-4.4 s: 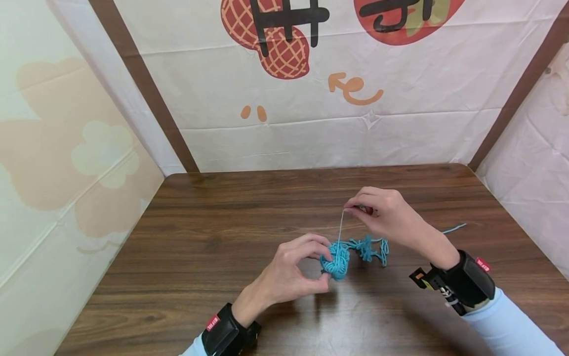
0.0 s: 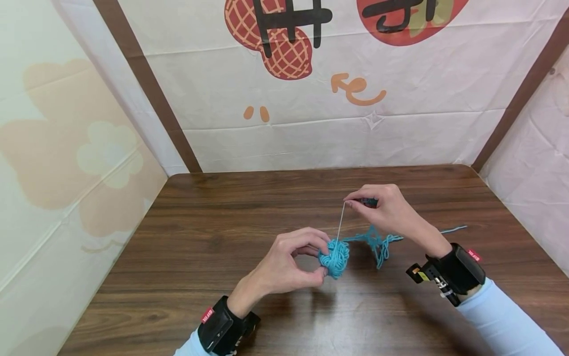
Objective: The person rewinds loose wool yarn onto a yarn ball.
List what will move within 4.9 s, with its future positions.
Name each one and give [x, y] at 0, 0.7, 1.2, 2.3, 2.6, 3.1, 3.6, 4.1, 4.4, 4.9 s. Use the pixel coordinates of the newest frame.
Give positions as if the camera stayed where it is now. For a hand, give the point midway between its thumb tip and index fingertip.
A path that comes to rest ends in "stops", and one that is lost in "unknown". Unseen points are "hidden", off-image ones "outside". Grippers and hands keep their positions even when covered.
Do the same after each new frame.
turquoise yarn ball: [334, 258] [310, 214] [318, 228] [335, 253] [337, 254] [310, 212] [316, 219] [330, 246] [333, 254] [335, 253]
loose turquoise yarn: [377, 244] [394, 237] [352, 254] [365, 268] [367, 261] [361, 267] [359, 276] [363, 269] [365, 267] [368, 255]
left hand: [312, 262] [293, 223] [305, 228] [321, 252] [318, 256] [295, 216] [304, 221] [316, 247] [319, 253] [320, 252]
right hand: [336, 204] [317, 254] [320, 254] [326, 236] [337, 214] [334, 236] [321, 254] [327, 237] [328, 235] [329, 212]

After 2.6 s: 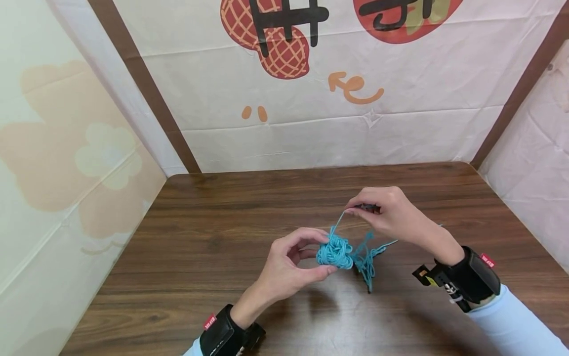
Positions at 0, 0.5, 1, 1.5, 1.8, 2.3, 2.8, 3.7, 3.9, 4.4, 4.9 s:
turquoise yarn ball: [335, 253] [308, 212] [314, 218] [328, 246] [332, 254] [333, 252] [328, 247] [302, 213] [307, 216] [318, 230] [326, 240]
loose turquoise yarn: [365, 260] [360, 265] [357, 275] [361, 268] [363, 266] [366, 254] [360, 246] [400, 237] [338, 272] [349, 274] [360, 261]
left hand: [316, 255] [293, 215] [302, 221] [314, 246] [317, 253] [318, 251] [312, 246] [287, 212] [292, 214] [306, 229] [313, 237]
right hand: [335, 214] [333, 235] [319, 253] [325, 237] [326, 234] [327, 211] [329, 205] [316, 255] [315, 258] [317, 250] [325, 235]

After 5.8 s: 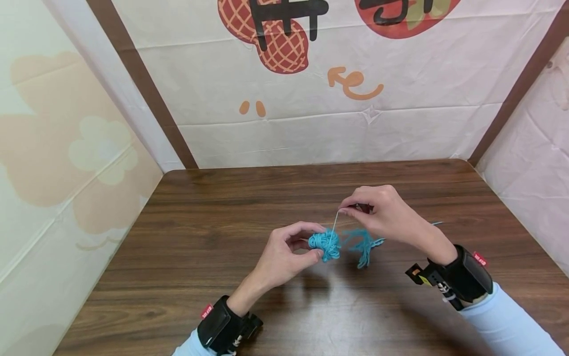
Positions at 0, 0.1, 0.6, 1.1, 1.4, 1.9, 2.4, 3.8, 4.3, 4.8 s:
turquoise yarn ball: [325, 244] [326, 245] [329, 252] [321, 233] [304, 212] [310, 221] [320, 235] [331, 258] [333, 260] [307, 218]
loose turquoise yarn: [365, 245] [364, 245] [366, 241] [367, 242] [354, 253] [351, 268] [362, 269] [370, 244] [374, 242] [368, 266]
left hand: [311, 242] [311, 244] [313, 251] [301, 236] [287, 216] [295, 223] [308, 237] [312, 258] [312, 261] [289, 222]
right hand: [330, 213] [330, 211] [335, 203] [334, 212] [321, 244] [316, 260] [321, 243] [335, 206] [338, 202] [324, 240]

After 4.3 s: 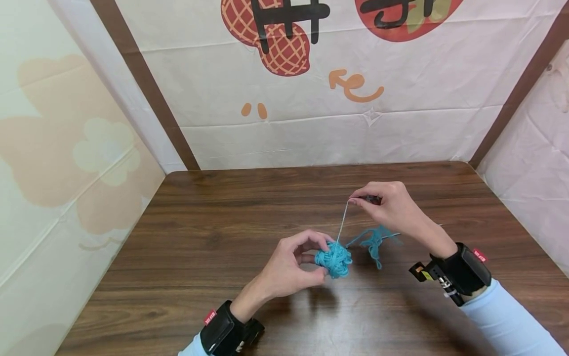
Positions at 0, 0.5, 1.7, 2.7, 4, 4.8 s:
turquoise yarn ball: [334, 260] [308, 218] [322, 243] [332, 259] [337, 268] [302, 215]
loose turquoise yarn: [375, 242] [370, 266] [368, 281] [369, 265] [372, 245] [367, 273]
left hand: [314, 260] [291, 222] [311, 246] [315, 260] [314, 267] [286, 219]
right hand: [339, 202] [325, 241] [321, 253] [331, 228] [344, 203] [322, 257]

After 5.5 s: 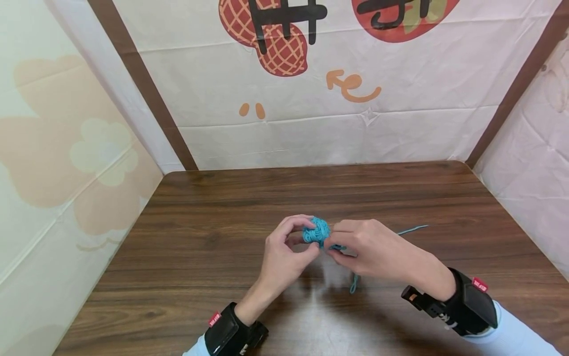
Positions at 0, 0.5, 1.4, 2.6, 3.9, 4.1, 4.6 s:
turquoise yarn ball: [317, 231] [327, 247] [330, 251] [337, 258] [318, 232] [321, 239] [327, 247]
loose turquoise yarn: [356, 281] [358, 269] [364, 253] [376, 244] [371, 281] [372, 277] [366, 264]
left hand: [305, 236] [313, 249] [316, 253] [314, 259] [307, 240] [310, 244] [313, 250]
right hand: [318, 255] [323, 240] [333, 215] [342, 203] [319, 251] [320, 246] [321, 236]

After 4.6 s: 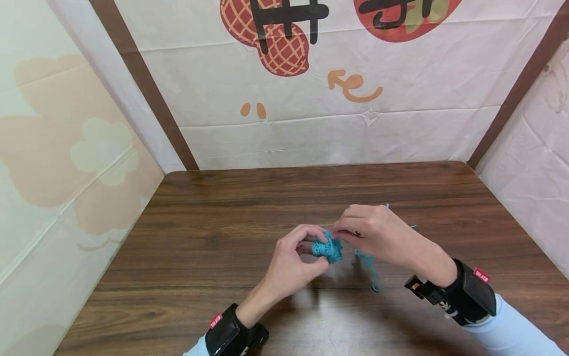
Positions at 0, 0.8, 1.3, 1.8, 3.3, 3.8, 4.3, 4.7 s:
turquoise yarn ball: [328, 248] [333, 260] [338, 265] [340, 270] [316, 222] [341, 248] [338, 252] [329, 241]
loose turquoise yarn: [368, 265] [371, 255] [376, 239] [374, 233] [346, 275] [369, 252] [367, 246] [368, 242]
left hand: [315, 251] [317, 262] [320, 268] [320, 273] [304, 219] [329, 243] [326, 253] [317, 238]
right hand: [322, 237] [331, 224] [334, 211] [340, 203] [317, 278] [329, 227] [334, 213] [338, 206]

